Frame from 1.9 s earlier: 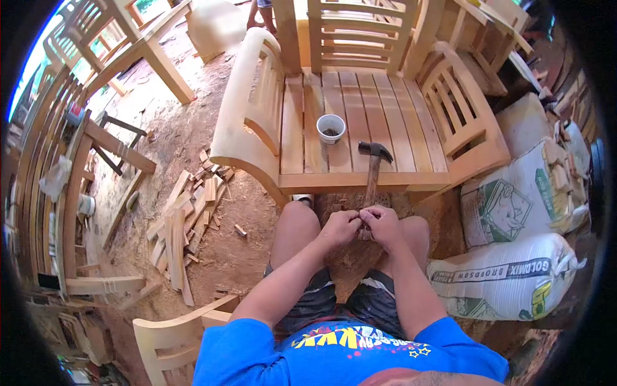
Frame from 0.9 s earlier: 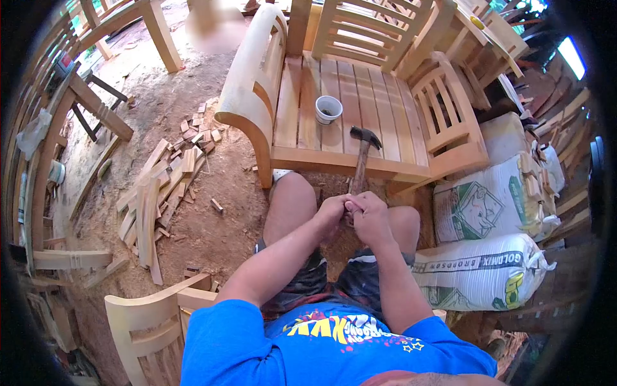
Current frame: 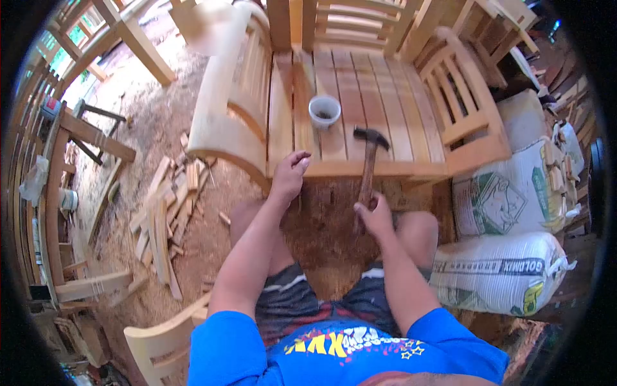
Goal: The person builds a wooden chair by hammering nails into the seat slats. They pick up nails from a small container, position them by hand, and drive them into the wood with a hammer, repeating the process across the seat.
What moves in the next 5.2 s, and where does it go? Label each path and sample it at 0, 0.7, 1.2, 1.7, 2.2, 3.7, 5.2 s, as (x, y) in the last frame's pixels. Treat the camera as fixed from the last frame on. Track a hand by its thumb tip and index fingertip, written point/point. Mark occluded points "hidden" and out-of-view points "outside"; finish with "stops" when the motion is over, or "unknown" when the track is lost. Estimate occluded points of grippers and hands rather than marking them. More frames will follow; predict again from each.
claw hammer with wooden handle: (369, 164) (384, 174) (364, 188) (344, 177) (325, 157) (360, 138) (410, 134)
left hand: (306, 160)/(306, 155) (284, 142)/(284, 142) (297, 150)/(295, 148) (299, 154)/(297, 150) (298, 156)/(298, 151) (289, 174)/(273, 157) (290, 176)/(278, 161)
right hand: (356, 205)/(372, 194) (367, 218)/(370, 216) (354, 216)/(361, 219) (343, 216)/(347, 211) (328, 191)/(340, 189) (332, 178)/(341, 174) (332, 173)/(339, 167)

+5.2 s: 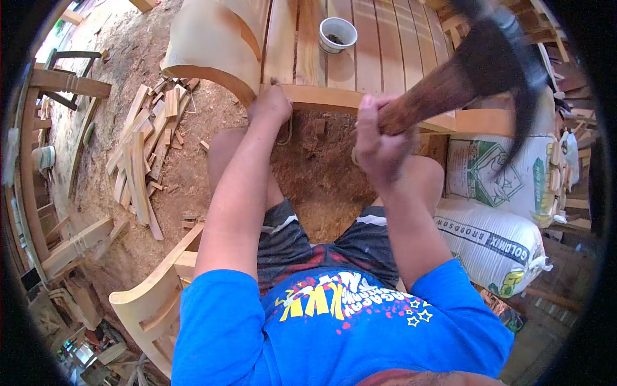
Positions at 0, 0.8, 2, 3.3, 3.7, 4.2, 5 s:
claw hammer with wooden handle: (451, 85) (340, 74) (340, 98) (389, 95) (405, 83) (437, 72) (414, 47)
white plastic cup of nails: (337, 35) (337, 35) (337, 35) (337, 35) (340, 35) (379, 40) (381, 42)
left hand: (289, 102)/(275, 84) (287, 103)/(278, 94) (282, 102)/(272, 80) (321, 84)/(298, 59) (329, 35)/(323, 47) (366, 40)/(368, 43) (338, 24)/(339, 22)
right hand: (356, 107)/(364, 101) (334, 118)/(343, 112) (347, 141)/(355, 135) (372, 120)/(376, 123) (391, 91)/(393, 96) (419, 82)/(419, 88) (397, 71)/(400, 74)

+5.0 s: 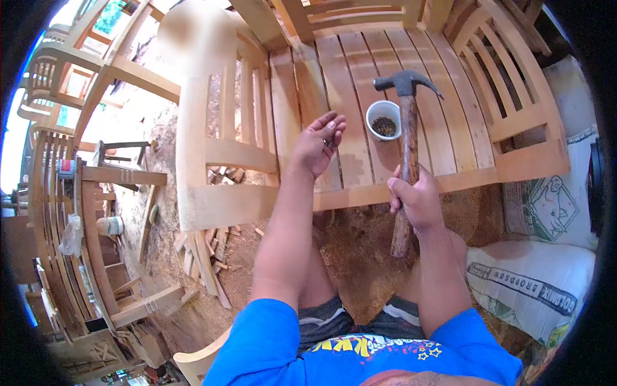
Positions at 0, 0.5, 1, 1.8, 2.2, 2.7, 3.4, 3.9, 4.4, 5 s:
claw hammer with wooden handle: (409, 135) (394, 137) (388, 137) (383, 143) (367, 143) (351, 150) (294, 114) (301, 103) (309, 102) (301, 120)
left hand: (331, 122)/(333, 115) (328, 122)/(326, 112) (324, 122)/(323, 115) (314, 114)/(315, 115) (291, 117)/(288, 118) (278, 111)/(277, 109) (280, 111)/(282, 108) (289, 133)/(288, 132) (292, 140)/(289, 140) (293, 140)/(290, 139)
right hand: (391, 179)/(398, 178) (377, 182)/(384, 179) (375, 184)/(381, 179) (370, 186)/(377, 182) (358, 188)/(365, 183) (350, 194)/(356, 191) (307, 146)/(323, 142) (293, 139)/(306, 133) (297, 139)/(305, 133) (314, 146)/(321, 137)

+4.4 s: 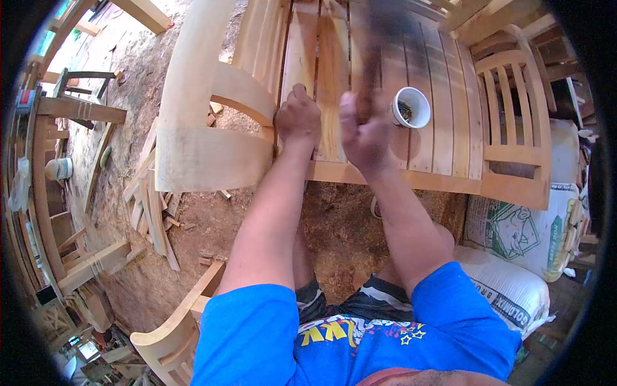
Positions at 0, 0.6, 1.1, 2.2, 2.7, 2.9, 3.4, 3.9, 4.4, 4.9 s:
claw hammer with wooden handle: (372, 63) (327, 77) (337, 52) (408, 108) (434, 85) (437, 89) (427, 80) (386, 94) (384, 79) (422, 68)
left hand: (304, 96)/(300, 95) (305, 96)/(301, 94) (308, 95)/(302, 93) (398, 124)/(402, 151) (407, 133)/(406, 138) (396, 130)/(398, 127) (337, 60)/(337, 60) (336, 61)/(329, 58) (334, 61)/(330, 58) (327, 90)/(323, 85)
right hand: (344, 98)/(349, 94) (336, 110)/(344, 102) (337, 97)/(348, 87) (396, 167)/(403, 146) (417, 135)/(424, 123) (411, 131)/(417, 118) (409, 125)/(415, 117) (385, 134)/(391, 130) (383, 119)/(392, 115) (385, 113)/(396, 105)

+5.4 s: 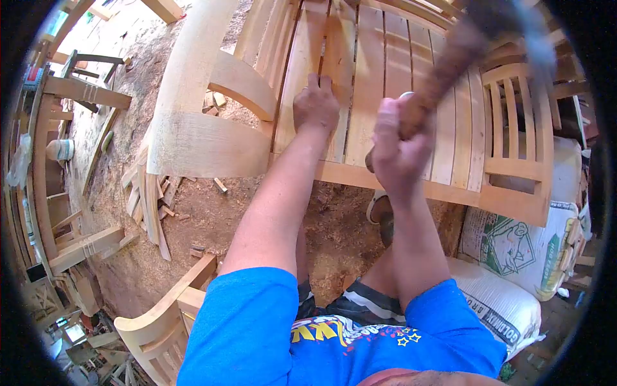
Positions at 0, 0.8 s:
claw hammer with wooden handle: (448, 68) (411, 64)

